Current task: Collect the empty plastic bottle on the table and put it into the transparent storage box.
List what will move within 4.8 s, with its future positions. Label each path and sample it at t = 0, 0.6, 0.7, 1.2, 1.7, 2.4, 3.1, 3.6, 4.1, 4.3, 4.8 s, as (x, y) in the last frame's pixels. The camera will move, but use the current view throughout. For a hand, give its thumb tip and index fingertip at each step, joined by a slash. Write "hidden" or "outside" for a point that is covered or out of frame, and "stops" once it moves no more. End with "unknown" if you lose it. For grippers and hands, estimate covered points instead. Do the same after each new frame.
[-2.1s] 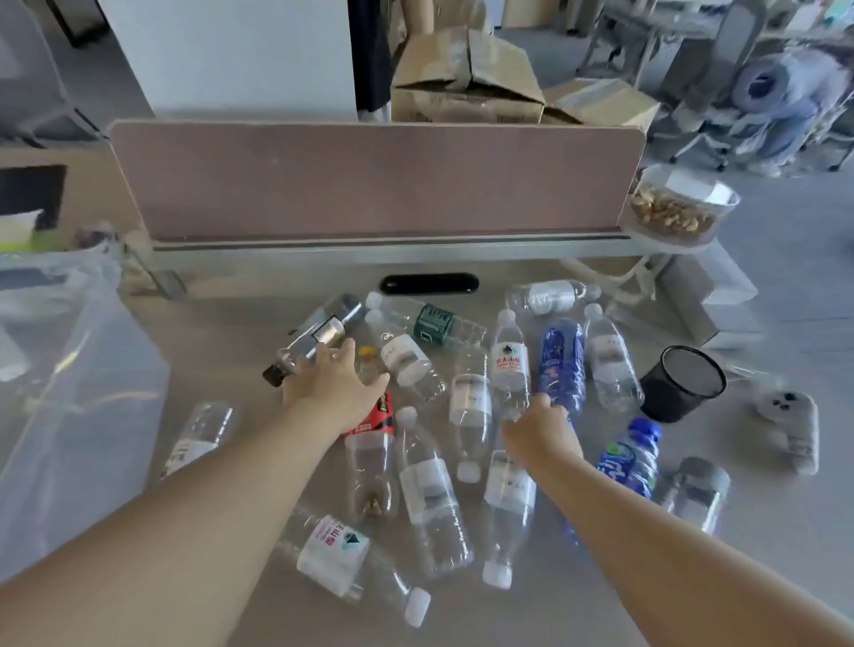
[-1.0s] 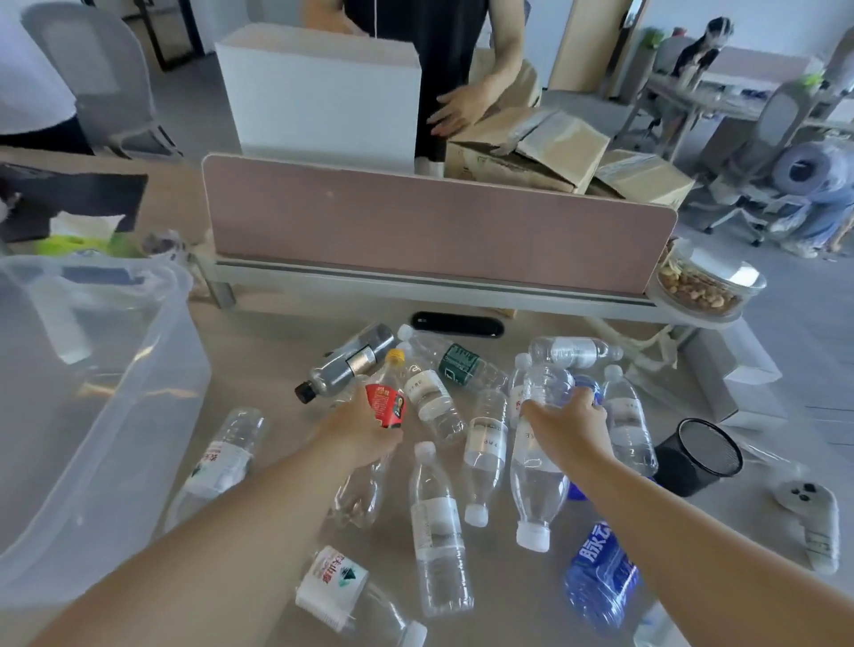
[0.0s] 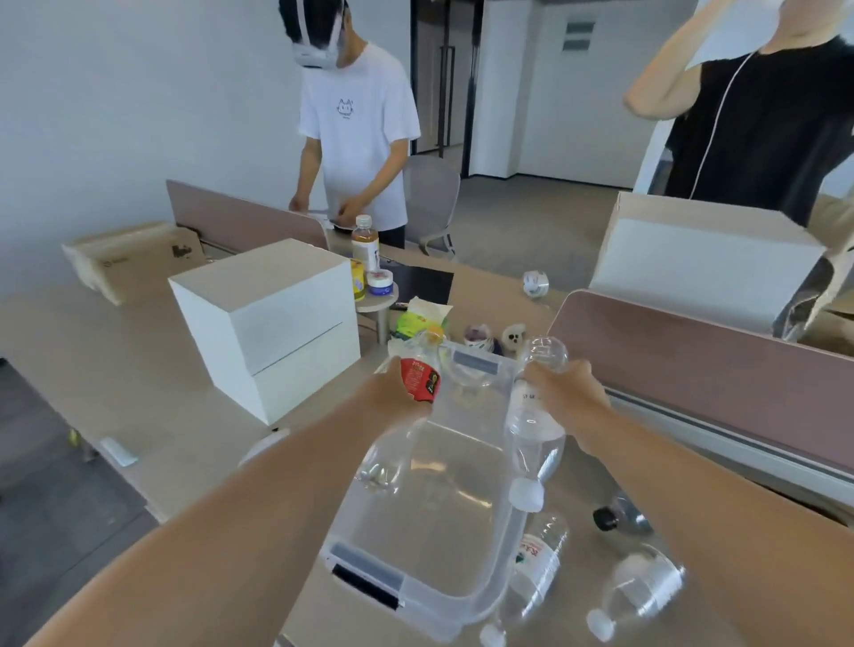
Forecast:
red-label bottle with yellow cap: (404, 407) (405, 471) (403, 472) (397, 478) stops
clear water bottle with red-and-white label: (535, 420) (484, 429) (486, 439) (449, 483) (479, 479) stops
clear water bottle with white label: (640, 587) (640, 587) (640, 587) (640, 587) (640, 587) (655, 575) (679, 479) (675, 308) (423, 352) (416, 424) (421, 508)
clear water bottle with red-and-white label: outside outside outside outside outside outside outside (851, 447) (523, 368) (464, 418) (468, 454)
left hand: (429, 410)/(407, 367) (422, 479)/(399, 434) (425, 474)/(401, 434) (398, 383)/(391, 362) (524, 365)/(516, 348) (673, 620)/(624, 563) (676, 525)/(643, 489) (669, 357)/(635, 321) (433, 385)/(403, 355) (418, 458)/(390, 432) (404, 428)/(385, 425)
right hand: (528, 368)/(561, 368) (485, 391)/(524, 382) (486, 399)/(524, 388) (440, 443)/(473, 441) (569, 379)/(578, 362) outside outside (821, 405)/outside (512, 334)/(545, 333) (463, 393)/(499, 386) (464, 427)/(501, 426)

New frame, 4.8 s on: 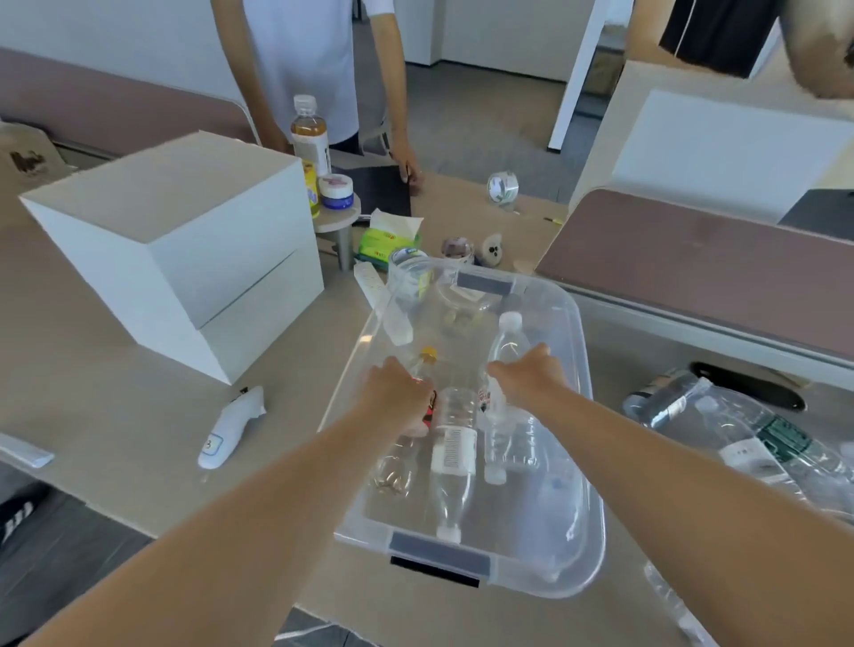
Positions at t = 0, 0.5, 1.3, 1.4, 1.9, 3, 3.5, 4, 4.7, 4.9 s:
clear water bottle with red-and-white label: (510, 394) (503, 479) stops
clear water bottle with red-and-white label: (575, 499) (575, 499) (575, 499) (575, 499) (579, 501) (453, 250) (429, 405) (438, 409) stops
clear water bottle with red-and-white label: (718, 627) (718, 627) (718, 627) (711, 637) (838, 519) (596, 268) (494, 383) (503, 404) hidden hidden
left hand: (426, 373)/(397, 371) (451, 358)/(434, 343) (715, 484)/(693, 447) (691, 479)/(666, 444) (621, 488)/(592, 441) (483, 241)/(473, 190) (449, 409)/(445, 360) (466, 391)/(450, 353) (761, 343)/(748, 293) (762, 393)/(741, 346)
right hand: (495, 362)/(530, 355) (521, 379)/(532, 361) (697, 623)/(741, 590) outside/(717, 612) (807, 512)/(846, 503) (573, 281)/(606, 257) (473, 378)/(511, 365) (488, 373)/(516, 352) outside outside

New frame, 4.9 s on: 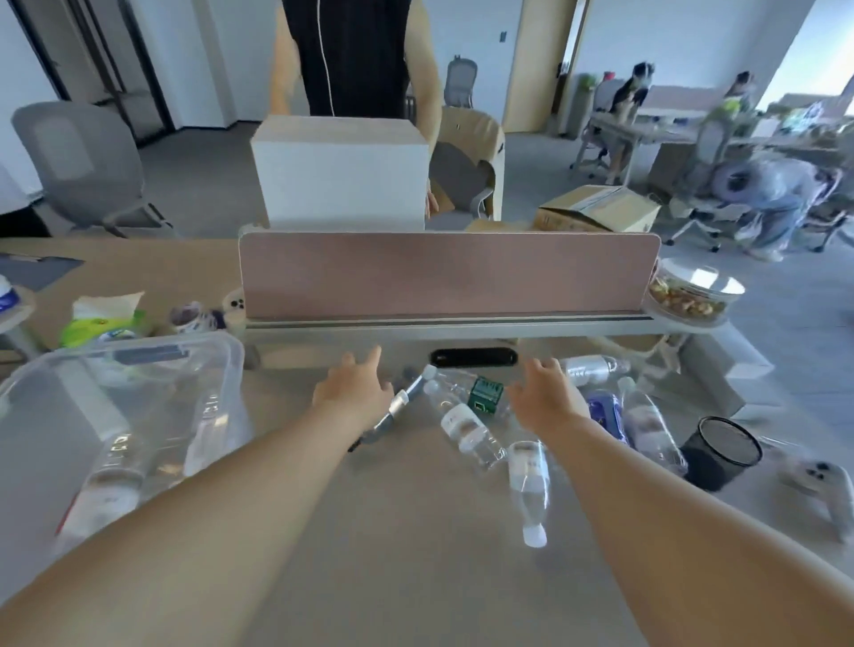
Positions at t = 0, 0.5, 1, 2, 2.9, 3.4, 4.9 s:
dark-label bottle with black cap: (394, 407) (394, 407) (394, 388) (7, 218) outside stops
clear water bottle with white label: (464, 427) (464, 427) (480, 380) (212, 225) (147, 467) stops
green-label water bottle: (483, 395) (483, 395) (483, 395) (483, 395) (483, 395) (483, 395) (472, 411)
clear water bottle with white label: (528, 478) (528, 478) (528, 478) (528, 478) (528, 478) (528, 478) (590, 432)
left hand: (388, 379)/(376, 342) (372, 412)/(354, 382) (407, 399)/(372, 369) (77, 271)/(7, 224) (36, 436)/(14, 417) (325, 341)/(315, 315) (471, 429)/(460, 405)
right hand: (522, 381)/(526, 373) (456, 408)/(473, 392) (476, 407)/(495, 362) (206, 261)/(241, 215) (152, 436)/(191, 420) (486, 398)/(490, 396) (571, 435)/(596, 425)

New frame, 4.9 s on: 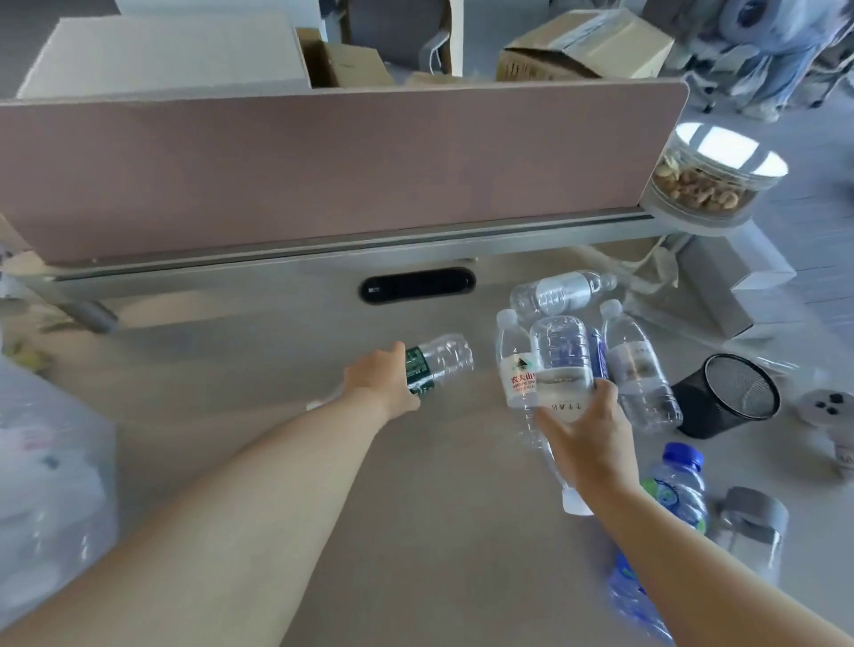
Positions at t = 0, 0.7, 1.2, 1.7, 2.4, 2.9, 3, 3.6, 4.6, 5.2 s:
green-label water bottle: (411, 371) outside outside outside stops
clear water bottle with white label: (566, 404) outside outside outside outside outside outside outside outside hidden
clear water bottle with red-and-white label: (518, 376) (518, 376) (518, 376) (518, 376) (518, 376) (518, 376) (529, 377) (454, 249) outside outside
blue drink bottle with blue cap: (596, 355) (596, 355) (596, 355) (596, 355) (596, 355) (596, 355) (596, 355) (573, 401) outside outside
left hand: (410, 396)/(395, 364) outside outside outside (383, 372)/(352, 312) (572, 362)/(524, 335) (559, 381)/(508, 336) (473, 267)/(432, 193) outside outside
right hand: (541, 410)/(575, 393) outside outside outside (633, 466)/(671, 452) (693, 368)/(696, 381) (684, 371)/(700, 382) (557, 399)/(599, 367) outside outside

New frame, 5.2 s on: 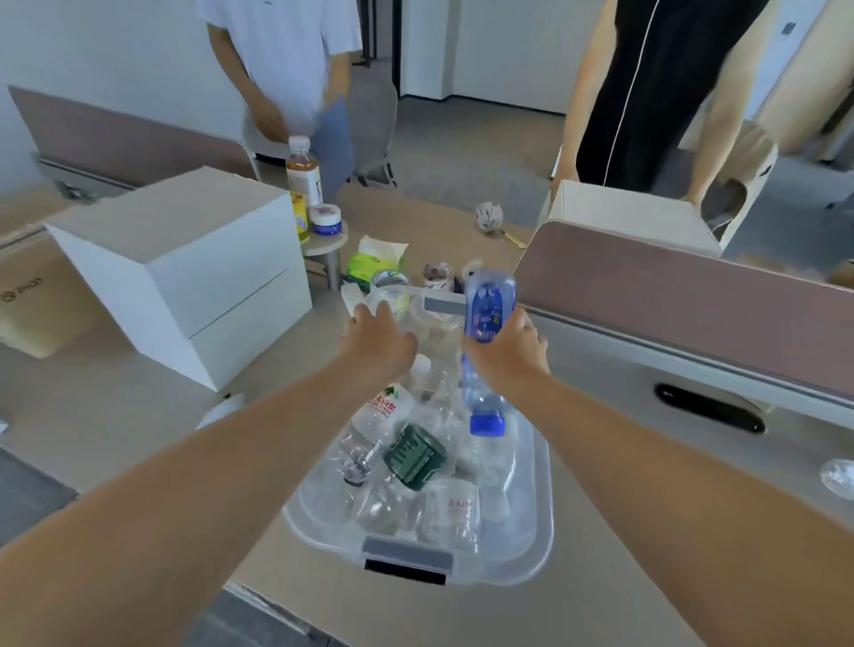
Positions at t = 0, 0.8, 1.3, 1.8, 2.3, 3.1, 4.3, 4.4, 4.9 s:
blue drink bottle with blue cap: (487, 347) (449, 380) (449, 380) (449, 380) (449, 380) (449, 380) (449, 380) hidden hidden
blue drink bottle with blue cap: outside outside outside outside outside (387, 344) hidden hidden hidden
clear bottle with wide grey cap: outside outside outside outside outside (591, 367) (738, 474) stops
left hand: (405, 331)/(383, 313) (832, 415)/(804, 371) outside outside outside (436, 331)/(390, 301) (815, 428)/(755, 383) outside/(848, 433) outside
right hand: (464, 336)/(506, 319) outside outside outside outside (544, 328)/(580, 301) outside outside outside

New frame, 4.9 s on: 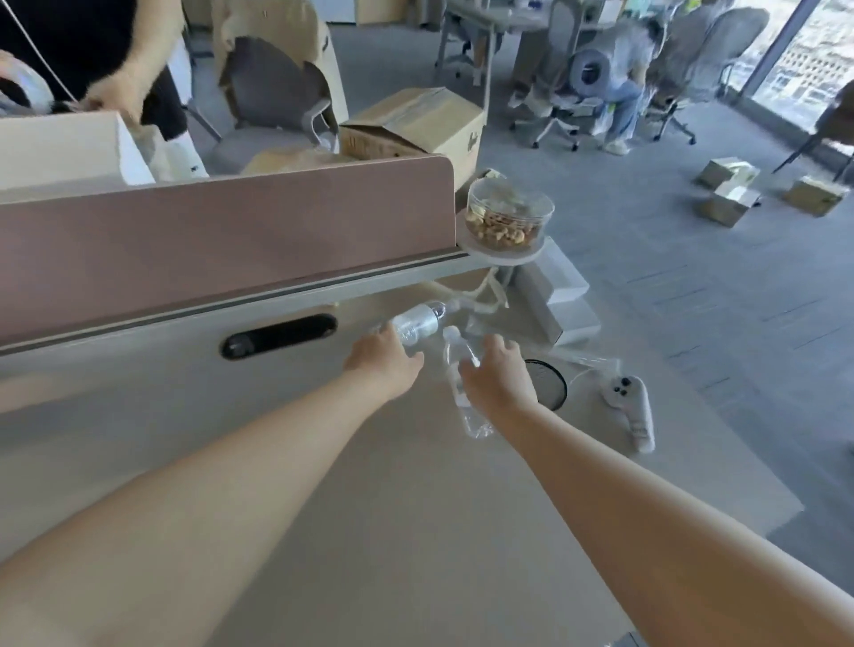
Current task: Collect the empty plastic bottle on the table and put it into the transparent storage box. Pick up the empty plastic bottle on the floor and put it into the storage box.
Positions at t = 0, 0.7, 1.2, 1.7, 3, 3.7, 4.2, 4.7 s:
small clear bottle with white label: (415, 323) (422, 320) (369, 282) outside hidden hidden hidden hidden
clear water bottle with red-and-white label: (466, 383) (476, 334) (453, 308) outside outside hidden hidden hidden
left hand: (420, 349)/(394, 329) (430, 341)/(401, 311) (369, 316)/(345, 294) outside outside (515, 463)/(476, 398) outside outside
right hand: (471, 357)/(484, 346) (462, 328)/(494, 294) (435, 294)/(477, 256) outside outside (667, 554)/(688, 530) outside outside

